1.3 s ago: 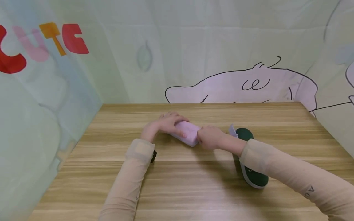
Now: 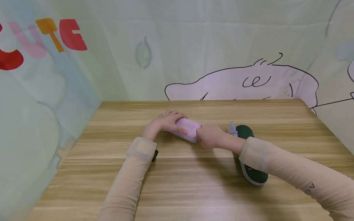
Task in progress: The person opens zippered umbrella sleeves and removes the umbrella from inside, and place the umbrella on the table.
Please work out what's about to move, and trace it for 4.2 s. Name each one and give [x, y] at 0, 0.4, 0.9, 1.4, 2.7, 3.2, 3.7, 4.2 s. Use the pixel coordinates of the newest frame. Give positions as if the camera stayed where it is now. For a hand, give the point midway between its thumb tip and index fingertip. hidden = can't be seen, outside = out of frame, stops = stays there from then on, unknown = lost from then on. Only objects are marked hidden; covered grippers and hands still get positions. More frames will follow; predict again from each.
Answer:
right hand: [196, 139] [195, 140] [195, 141] [194, 142] [191, 145] [190, 144] [185, 145] [186, 147]

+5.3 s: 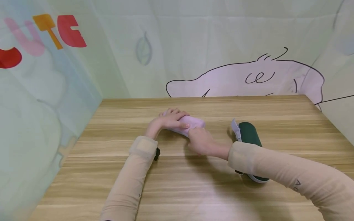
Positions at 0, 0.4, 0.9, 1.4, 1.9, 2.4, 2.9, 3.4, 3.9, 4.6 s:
right hand: [186, 143] [186, 144] [185, 143] [183, 143] [181, 141] [179, 141] [177, 140] [176, 140] [174, 139] [170, 137]

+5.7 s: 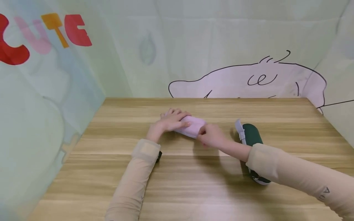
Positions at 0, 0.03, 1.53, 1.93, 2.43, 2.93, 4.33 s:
right hand: [192, 138] [192, 137] [192, 116] [192, 118] [191, 123] [191, 132] [189, 136]

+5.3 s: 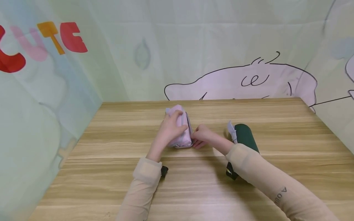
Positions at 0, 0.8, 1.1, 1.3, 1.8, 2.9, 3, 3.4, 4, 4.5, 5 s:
pink zippered umbrella case: [180, 128] [178, 128] [176, 128] [175, 128] [173, 129] [170, 129] stops
folded pink umbrella: [183, 129] [183, 129] [183, 129] [183, 129] [183, 129] [181, 128] [181, 128] [181, 128] [180, 128] [180, 125] [182, 122]
left hand: [178, 119] [172, 115] [169, 114] [167, 113] [161, 112] [148, 117] [147, 118] stops
right hand: [185, 138] [186, 136] [183, 127] [182, 125] [180, 123] [173, 125] [172, 125] [172, 125] [171, 125] [171, 122] [174, 120]

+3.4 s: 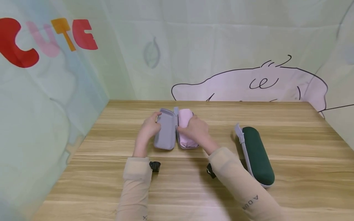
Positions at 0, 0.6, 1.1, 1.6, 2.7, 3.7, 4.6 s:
folded pink umbrella: [188, 128] [187, 128] [187, 125] [190, 122] [200, 123] [206, 126] [207, 129]
right hand: [179, 125] [178, 125] [179, 122] [182, 120] [190, 118] [198, 121] [199, 124]

